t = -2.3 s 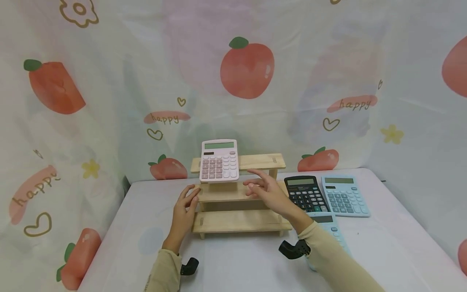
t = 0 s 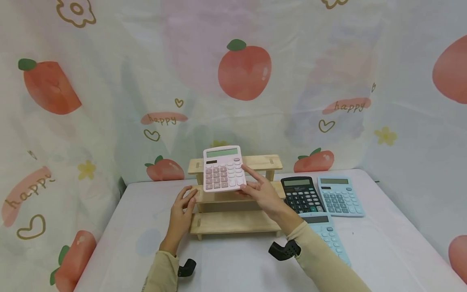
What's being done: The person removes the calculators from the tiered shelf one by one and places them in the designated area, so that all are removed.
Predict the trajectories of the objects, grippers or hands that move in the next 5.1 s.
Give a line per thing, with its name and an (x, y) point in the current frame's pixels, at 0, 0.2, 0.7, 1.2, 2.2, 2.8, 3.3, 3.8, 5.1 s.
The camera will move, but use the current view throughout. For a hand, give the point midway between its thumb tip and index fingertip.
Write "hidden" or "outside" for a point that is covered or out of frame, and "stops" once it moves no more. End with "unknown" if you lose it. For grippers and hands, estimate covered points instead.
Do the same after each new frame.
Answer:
pink calculator: (224, 169) (226, 171) (234, 177) (240, 183) (255, 191) (265, 194) (275, 199) (282, 199) (313, 206)
right hand: (250, 175) (252, 176) (260, 183) (267, 190) (285, 198) (295, 202) (304, 206) (312, 207) (344, 215)

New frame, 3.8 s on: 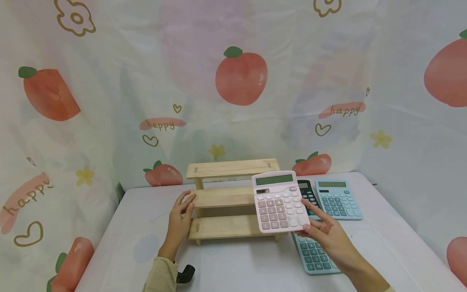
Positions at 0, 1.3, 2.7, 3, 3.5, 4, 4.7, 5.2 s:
pink calculator: (280, 202) (311, 209) (337, 216) (343, 219) (352, 221) (361, 227) (366, 235) (364, 236)
right hand: (309, 210) (341, 217) (368, 226) (375, 231) (385, 235) (394, 238) (400, 243) unknown

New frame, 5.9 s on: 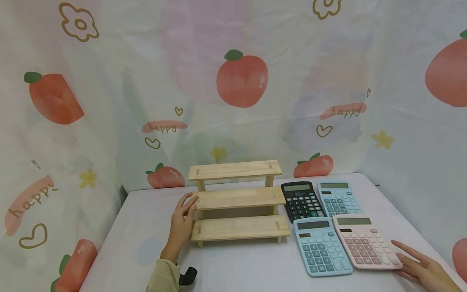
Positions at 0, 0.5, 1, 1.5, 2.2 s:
right hand: (401, 246) (399, 243) (386, 232) (372, 222) unknown

